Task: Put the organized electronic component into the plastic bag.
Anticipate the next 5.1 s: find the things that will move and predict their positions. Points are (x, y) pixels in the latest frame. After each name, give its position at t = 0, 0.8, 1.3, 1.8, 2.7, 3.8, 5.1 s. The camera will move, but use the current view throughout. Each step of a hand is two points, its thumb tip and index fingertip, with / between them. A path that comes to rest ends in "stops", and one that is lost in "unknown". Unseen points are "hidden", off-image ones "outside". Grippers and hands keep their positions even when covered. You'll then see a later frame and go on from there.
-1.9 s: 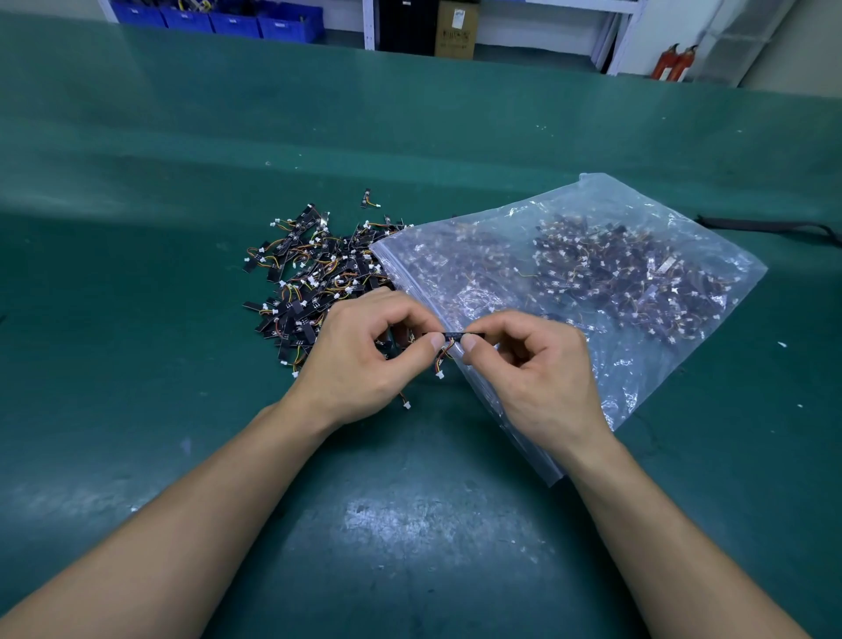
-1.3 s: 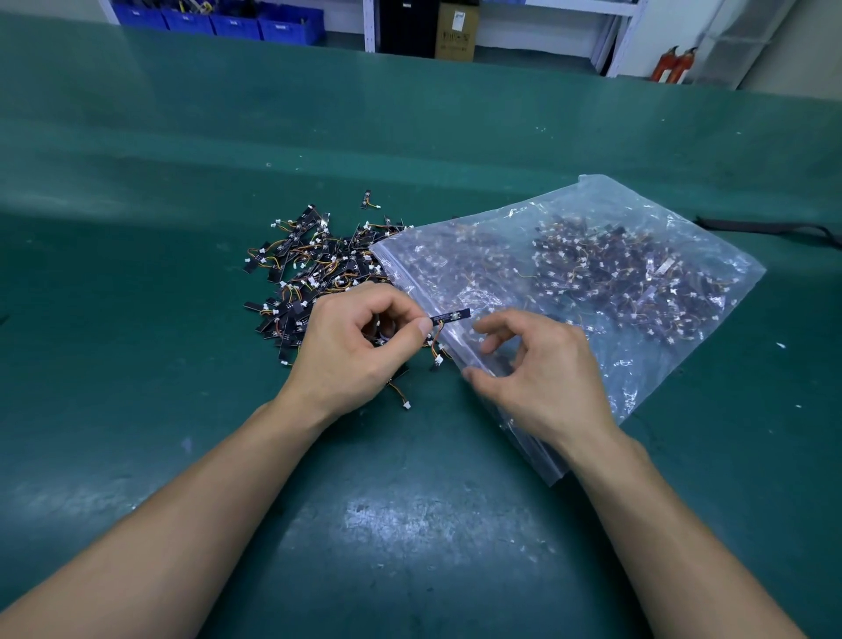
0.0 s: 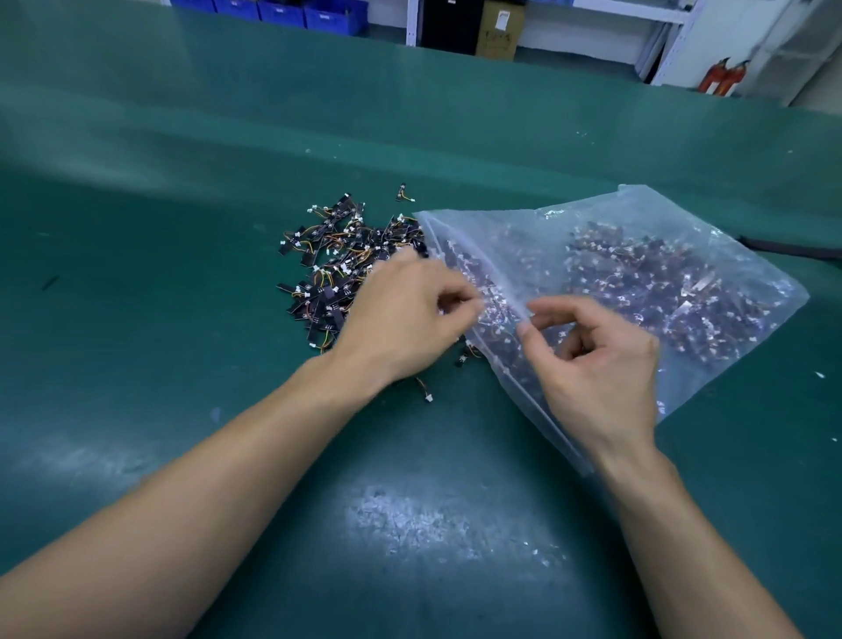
small black wired circuit board: hidden hidden (424, 277) (477, 333) stops
left hand: (484, 299)/(482, 308) (389, 285)/(392, 289) (416, 271)/(413, 275) (473, 329)/(470, 298) (469, 326)/(464, 337) (459, 326)/(458, 336) (463, 327)/(457, 339)
right hand: (523, 325)/(525, 310) (495, 344)/(493, 345) (491, 330)/(489, 341) (482, 332)/(480, 339) (488, 330)/(484, 345) stops

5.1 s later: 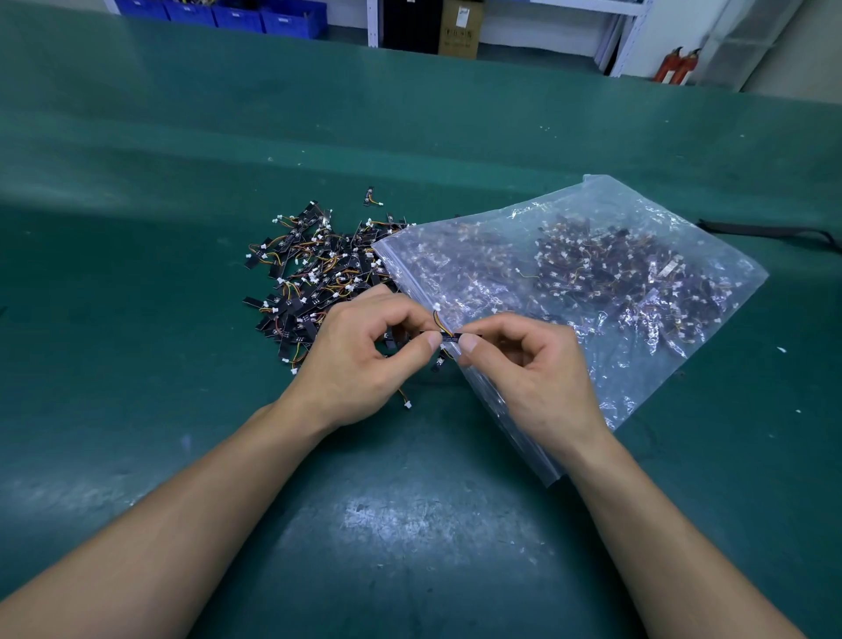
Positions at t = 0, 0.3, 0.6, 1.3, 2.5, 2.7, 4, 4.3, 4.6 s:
right hand: (464, 336)/(456, 344) (460, 335)/(457, 349) (461, 333)/(460, 349) (461, 332)/(460, 343) (466, 333)/(463, 350) (465, 334)/(458, 342) (462, 335)/(459, 345) (463, 337)/(461, 349) (494, 355)/(469, 336)

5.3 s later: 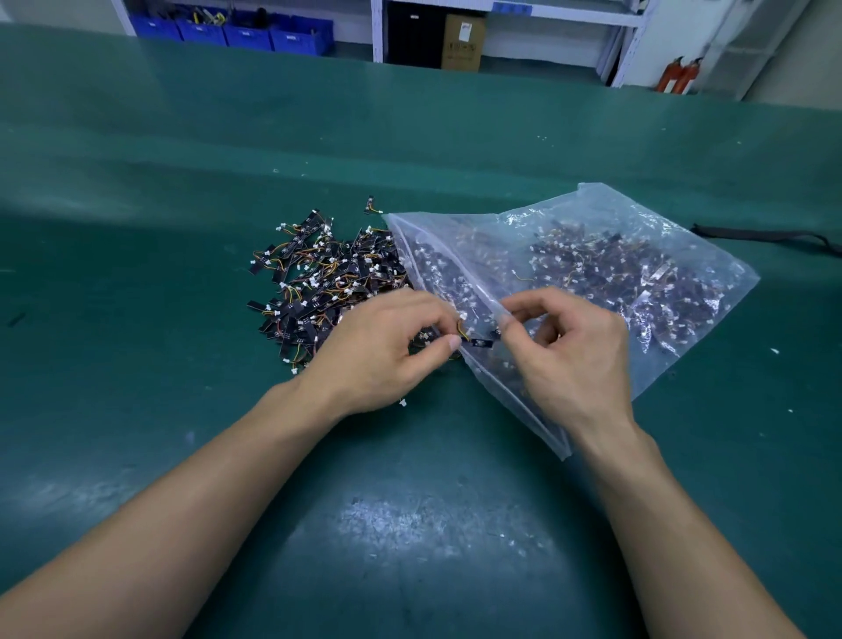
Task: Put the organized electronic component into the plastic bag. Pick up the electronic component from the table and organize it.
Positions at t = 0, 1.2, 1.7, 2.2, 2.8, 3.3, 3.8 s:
clear plastic zip bag of components: (574, 285) (558, 297) stops
small black wired circuit board: hidden hidden hidden hidden (423, 306) (439, 339) (445, 337)
left hand: (453, 334)/(447, 339) (390, 307)/(391, 307) (386, 316)/(385, 317) (394, 321)/(392, 320) (410, 302)/(402, 304) (422, 309)/(418, 298) (431, 329)/(423, 339)
right hand: (501, 313)/(497, 308) (457, 360)/(463, 360) (463, 353)/(465, 361) (459, 352)/(461, 359) (452, 335)/(451, 348) (447, 346)/(447, 364) (460, 336)/(459, 349)

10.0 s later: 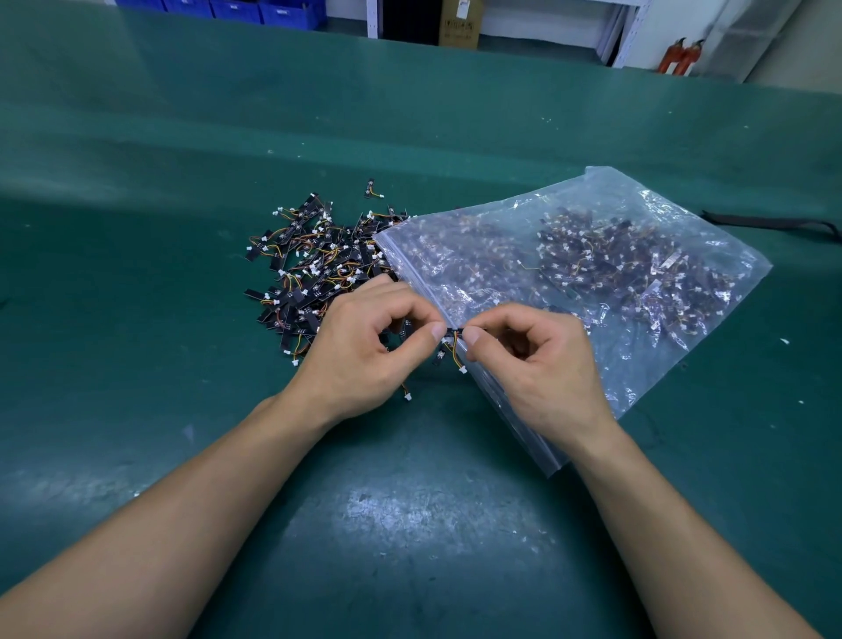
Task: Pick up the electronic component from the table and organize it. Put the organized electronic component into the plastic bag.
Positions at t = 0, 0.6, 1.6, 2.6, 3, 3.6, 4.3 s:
clear plastic zip bag of components: (575, 289) (575, 289) (575, 289) (602, 272) (605, 264) (575, 287) (575, 287)
left hand: (437, 321)/(433, 335) (437, 324)/(433, 336) (430, 316)/(426, 330) (510, 295)/(488, 301) (526, 281)/(527, 301) (395, 297)/(393, 303) (412, 305)/(405, 309)
right hand: (467, 333)/(462, 343) (464, 329)/(463, 344) (486, 336)/(472, 319) (526, 302)/(518, 289) (542, 291)/(535, 274) (471, 351)/(471, 343) (473, 341)/(471, 342)

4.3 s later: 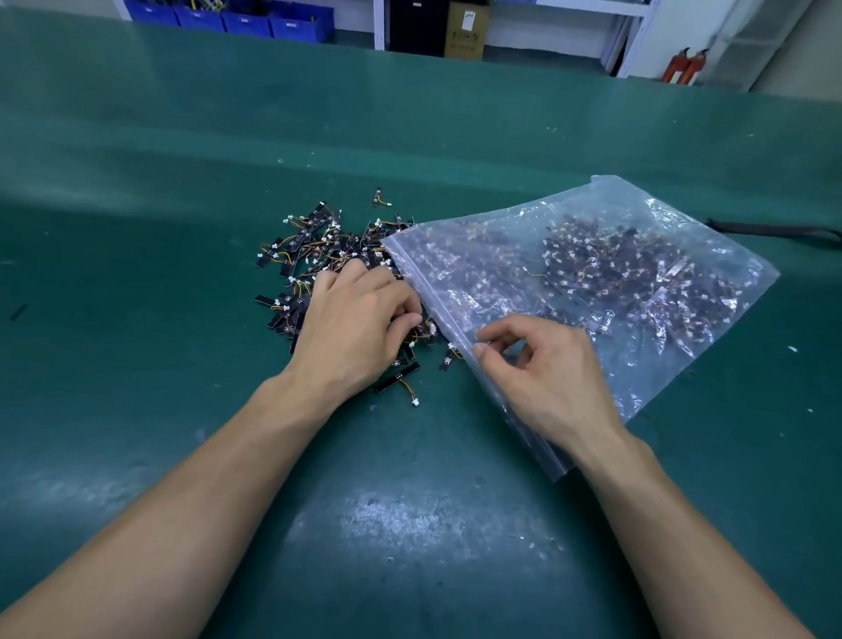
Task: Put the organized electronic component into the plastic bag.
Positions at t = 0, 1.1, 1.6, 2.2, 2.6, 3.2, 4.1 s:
small black wired circuit board: hidden (466, 317) (467, 329) (466, 330) (457, 332) (468, 331) (465, 332)
left hand: (419, 311)/(413, 315) (445, 307)/(443, 301) (451, 324)/(452, 331) (453, 326)/(453, 335) (467, 338)/(456, 336) (454, 326)/(451, 337) (451, 342)/(461, 336)
right hand: (480, 347)/(478, 347) (477, 328)/(475, 346) (477, 332)/(472, 344) (477, 332)/(473, 339) (476, 330)/(471, 340) (479, 325)/(475, 336) (484, 326)/(478, 347)

